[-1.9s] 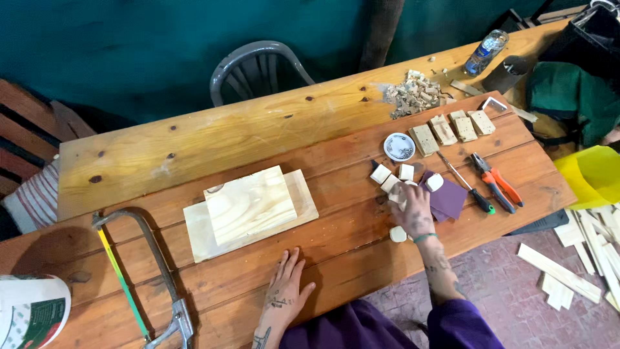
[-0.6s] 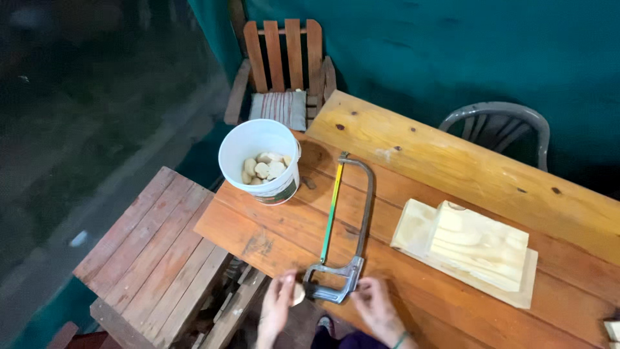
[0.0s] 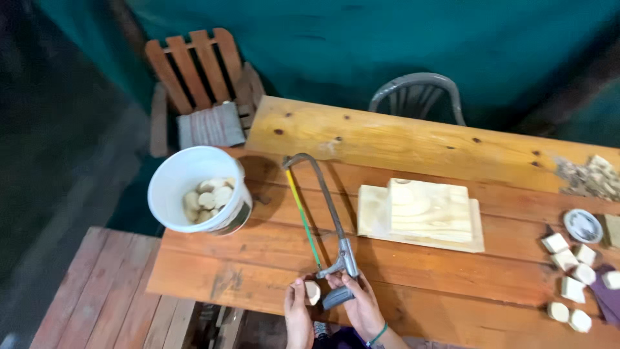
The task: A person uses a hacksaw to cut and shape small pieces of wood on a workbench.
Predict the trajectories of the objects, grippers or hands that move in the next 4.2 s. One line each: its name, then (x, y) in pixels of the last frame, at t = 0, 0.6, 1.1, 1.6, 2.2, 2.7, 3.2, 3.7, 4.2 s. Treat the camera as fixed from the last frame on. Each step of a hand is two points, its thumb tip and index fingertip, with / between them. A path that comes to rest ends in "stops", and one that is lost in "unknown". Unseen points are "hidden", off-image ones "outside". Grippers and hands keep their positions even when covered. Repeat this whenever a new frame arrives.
hacksaw with yellow-green blade: (327, 231) (444, 200) (564, 190) (513, 194) (501, 191) (497, 200) (513, 190) (512, 206) (526, 198)
small rounded wood piece: (311, 292) (402, 290) (449, 190) (454, 195) (456, 193) (461, 194) (458, 192) stops
thick pale wooden board with knot: (430, 209) (430, 209) (430, 209) (430, 209) (430, 209) (430, 209) (452, 204) (458, 202) (474, 197)
left hand: (300, 280)/(310, 276) (375, 272)/(391, 270) (466, 196)/(441, 188) (455, 215)/(453, 200) (466, 210)/(464, 199) (468, 208)/(464, 203) (464, 204)/(462, 198) (464, 202)/(459, 198) (465, 199)/(460, 202)
right hand: (344, 276)/(341, 272) (468, 273)/(463, 288) (562, 268)/(558, 270) (520, 265)/(511, 261) (510, 263)/(503, 265) (509, 270)/(502, 267) (522, 248)/(535, 270) (524, 270)/(544, 289) (529, 256)/(542, 272)

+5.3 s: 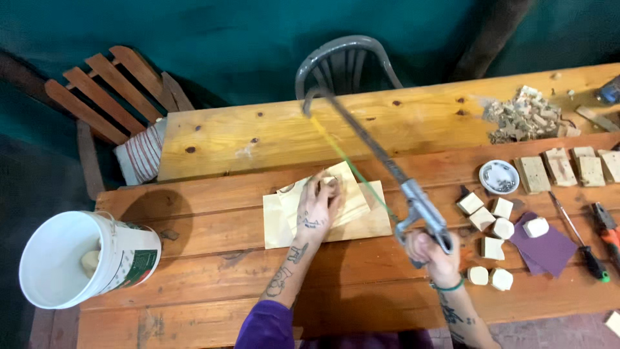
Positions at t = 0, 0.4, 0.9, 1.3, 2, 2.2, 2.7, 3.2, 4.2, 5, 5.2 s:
hacksaw with yellow-green blade: (386, 174) (410, 185) (408, 188) (390, 185) (364, 194) (403, 185) (426, 175) (414, 174) (424, 186) (393, 201) (395, 207)
small rounded wood piece: (329, 182) (331, 189) (303, 177) (277, 187) (257, 219) (364, 238) hidden hidden (359, 200) (374, 208) (374, 207)
thick pale wooden board with knot: (324, 199) (327, 212) (320, 220) (317, 220) (291, 240) (280, 234) (280, 234) (267, 238) (338, 223) (335, 230) (335, 230)
long thin pale wooden board: (326, 215) (326, 215) (326, 215) (326, 215) (326, 215) (326, 215) (320, 226) (300, 239) stops
left hand: (339, 195)/(332, 187) (339, 197)/(324, 183) (315, 181)/(301, 178) (281, 178)/(278, 180) (266, 208)/(256, 205) (377, 252)/(362, 230) (351, 215)/(339, 197) (292, 225)/(285, 216) (371, 211)/(359, 194) (378, 227)/(372, 220) (379, 225)/(373, 219)
right hand: (421, 238)/(426, 261) (430, 247)/(435, 269) (410, 246)/(420, 262) (379, 243)/(397, 251) (352, 248)/(368, 245) (376, 239)/(391, 247) (409, 250)/(415, 253) (409, 249)/(415, 253) (417, 253)/(423, 254) (407, 275)/(406, 277) (404, 281)/(406, 284)

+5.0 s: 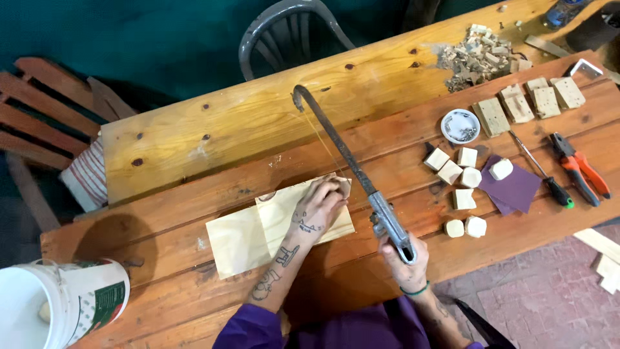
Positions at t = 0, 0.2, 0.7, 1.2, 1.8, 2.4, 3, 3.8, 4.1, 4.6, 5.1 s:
hacksaw with yellow-green blade: (357, 174) (361, 180) (364, 188) (369, 198) (361, 195) (353, 178) (351, 184) (375, 206) (368, 208) (382, 194) (385, 189)
small rounded wood piece: (341, 185) (340, 185) (340, 185) (341, 183) (340, 185) (338, 184) (337, 193) (340, 181) (339, 178) (340, 177) (333, 173)
long thin pale wooden board: (260, 237) (260, 237) (260, 237) (260, 237) (260, 237) (260, 237) (260, 237) (270, 252) (272, 249) (275, 253) (276, 253)
left hand: (349, 203)/(341, 198) (349, 202)/(342, 197) (344, 193)/(336, 196) (333, 179)/(329, 177) (350, 204)/(342, 188) (348, 198)/(342, 194) (335, 201)/(338, 196) (346, 191)/(341, 196) (341, 189)/(339, 193) (344, 183)/(340, 189) (338, 185)/(334, 188)
right hand: (384, 248)/(385, 249) (384, 254)/(386, 255) (383, 258)/(387, 254) (386, 270)/(387, 265) (380, 258)/(381, 251) (371, 226)/(383, 236) (368, 225)/(372, 226) (408, 269)/(402, 259) (398, 275)/(410, 283) (408, 248)/(426, 260) (420, 234)/(429, 242)

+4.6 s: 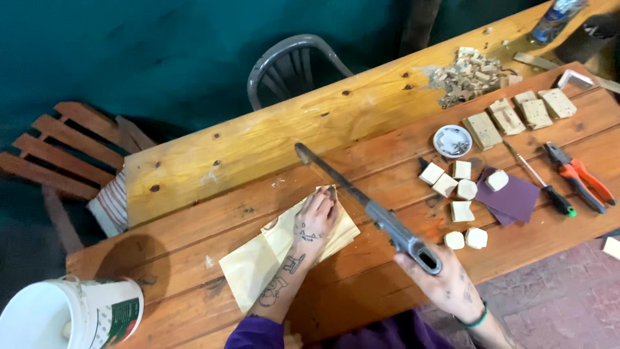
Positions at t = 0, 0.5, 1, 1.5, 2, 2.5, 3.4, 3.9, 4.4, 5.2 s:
hacksaw with yellow-green blade: (368, 206) (367, 200) (338, 183) (412, 159) (392, 177) (332, 209) (327, 231) (322, 232) (337, 230) (366, 240)
small rounded wood piece: (330, 192) (326, 190) (322, 188) (321, 193) (325, 199) (308, 231) (309, 232) (308, 231) (305, 223) (304, 220)
left hand: (335, 198)/(331, 203) (332, 200)/(328, 203) (329, 201)/(326, 203) (309, 190)/(313, 188) (335, 220)/(325, 196) (313, 234)/(310, 233) (320, 240)/(314, 240) (315, 238)/(312, 248) (315, 232)/(309, 237) (316, 228)/(308, 233)
right hand: (394, 256)/(414, 267) (401, 241)/(412, 248) (369, 225)/(376, 236) (453, 242)/(449, 247) (435, 242)/(424, 233) (379, 276)/(388, 285) (363, 292)/(373, 304) (356, 293)/(378, 303) (379, 286)/(390, 296) (415, 288)/(415, 284)

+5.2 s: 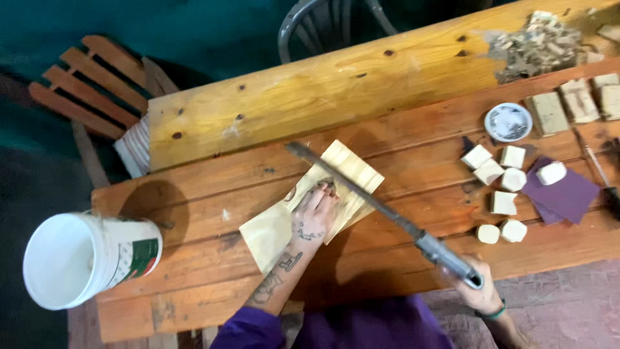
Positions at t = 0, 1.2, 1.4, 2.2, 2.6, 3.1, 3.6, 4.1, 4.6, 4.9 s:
hacksaw with yellow-green blade: (389, 215) (406, 163) (410, 146) (353, 178) (345, 179) (358, 190) (353, 174) (353, 171) (342, 178) (355, 191)
small rounded wood piece: (328, 186) (311, 185) (311, 183) (311, 180) (319, 176) (317, 173) (321, 171) (324, 177) (314, 173) (318, 172)
left hand: (340, 196)/(331, 199) (320, 195)/(318, 188) (324, 192)/(308, 180) (309, 171)/(305, 181) (309, 168)/(313, 175) (305, 162)/(306, 175) (310, 156)/(309, 170) (323, 170)/(319, 175) (298, 163)/(307, 179) (330, 174)/(302, 172)
right hand: (435, 271)/(436, 267) (481, 231)/(492, 246) (475, 231)/(481, 247) (393, 246)/(406, 257) (375, 243)/(379, 240) (390, 251)/(404, 272) (386, 217)/(404, 237) (380, 223)/(392, 242) (381, 244)/(382, 243) (391, 257)/(391, 251)

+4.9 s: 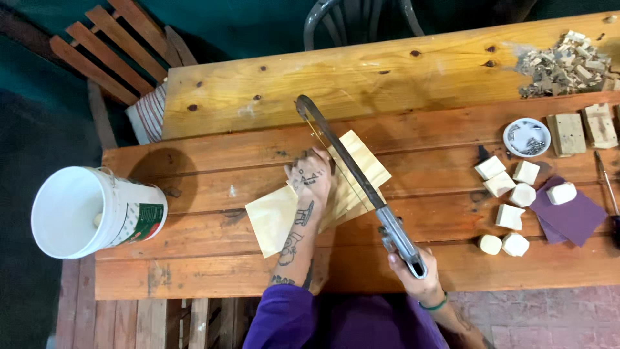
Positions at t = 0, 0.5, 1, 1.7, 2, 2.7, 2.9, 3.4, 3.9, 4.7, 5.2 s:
hacksaw with yellow-green blade: (363, 186) (364, 188) (377, 199) (387, 180) (403, 190) (410, 165) (405, 164) (401, 169) (357, 167) (358, 187) (371, 196)
small rounded wood piece: (329, 163) (324, 161) (325, 165) (324, 158) (324, 166) (313, 171) (322, 175) (329, 167) (327, 167) (331, 173) (335, 172)
left hand: (341, 166)/(314, 161) (312, 152)/(319, 166) (307, 145)/(311, 163) (309, 142)/(313, 159) (312, 146)/(313, 164) (303, 163)/(306, 171) (333, 183)/(318, 170) (340, 186)/(327, 152) (330, 179)/(328, 174) (336, 183)/(335, 180) (341, 186)/(336, 188)
right hand: (390, 255)/(391, 249) (392, 255)/(393, 256) (409, 254)/(429, 272) (430, 241)/(431, 248) (458, 252)/(467, 274) (465, 238)/(466, 256) (454, 239)/(456, 256) (437, 247)/(436, 256) (386, 235)/(395, 252) (377, 252)/(389, 259) (398, 261)/(419, 270)

